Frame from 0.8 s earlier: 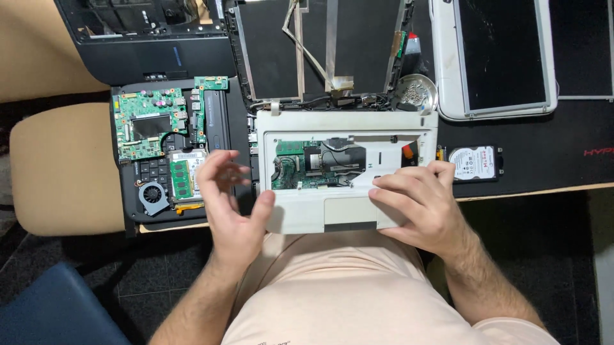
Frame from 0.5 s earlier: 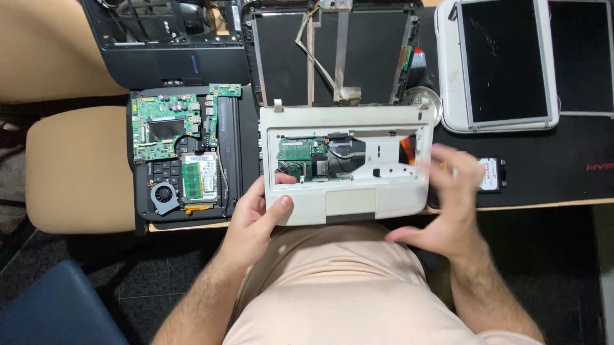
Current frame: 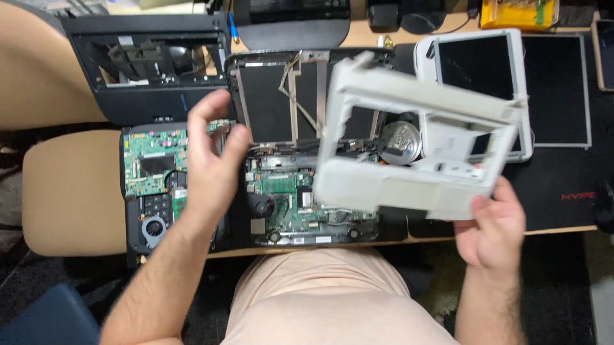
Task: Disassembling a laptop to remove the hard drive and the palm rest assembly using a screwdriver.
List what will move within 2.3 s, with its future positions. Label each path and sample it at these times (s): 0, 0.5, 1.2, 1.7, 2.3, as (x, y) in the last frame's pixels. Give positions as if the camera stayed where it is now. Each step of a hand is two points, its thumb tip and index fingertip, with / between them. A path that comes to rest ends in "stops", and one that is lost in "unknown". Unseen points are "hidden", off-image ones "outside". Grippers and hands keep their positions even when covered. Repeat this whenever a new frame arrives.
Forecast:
white laptop palm rest assembly: (417, 142) (506, 52) (330, 52) (306, 29) (305, 34)
dark gray hinged laptop lid: (309, 99) (316, 133) (323, 157) stops
left hand: (242, 129)/(225, 96) (186, 103)/(235, 119) (273, 106)/(253, 86) (267, 95)/(251, 73) (264, 94)/(261, 80)
right hand: (474, 198)/(481, 171) (552, 112)/(556, 93) (388, 77)/(396, 53) (351, 72)/(374, 24) (357, 69)/(367, 38)

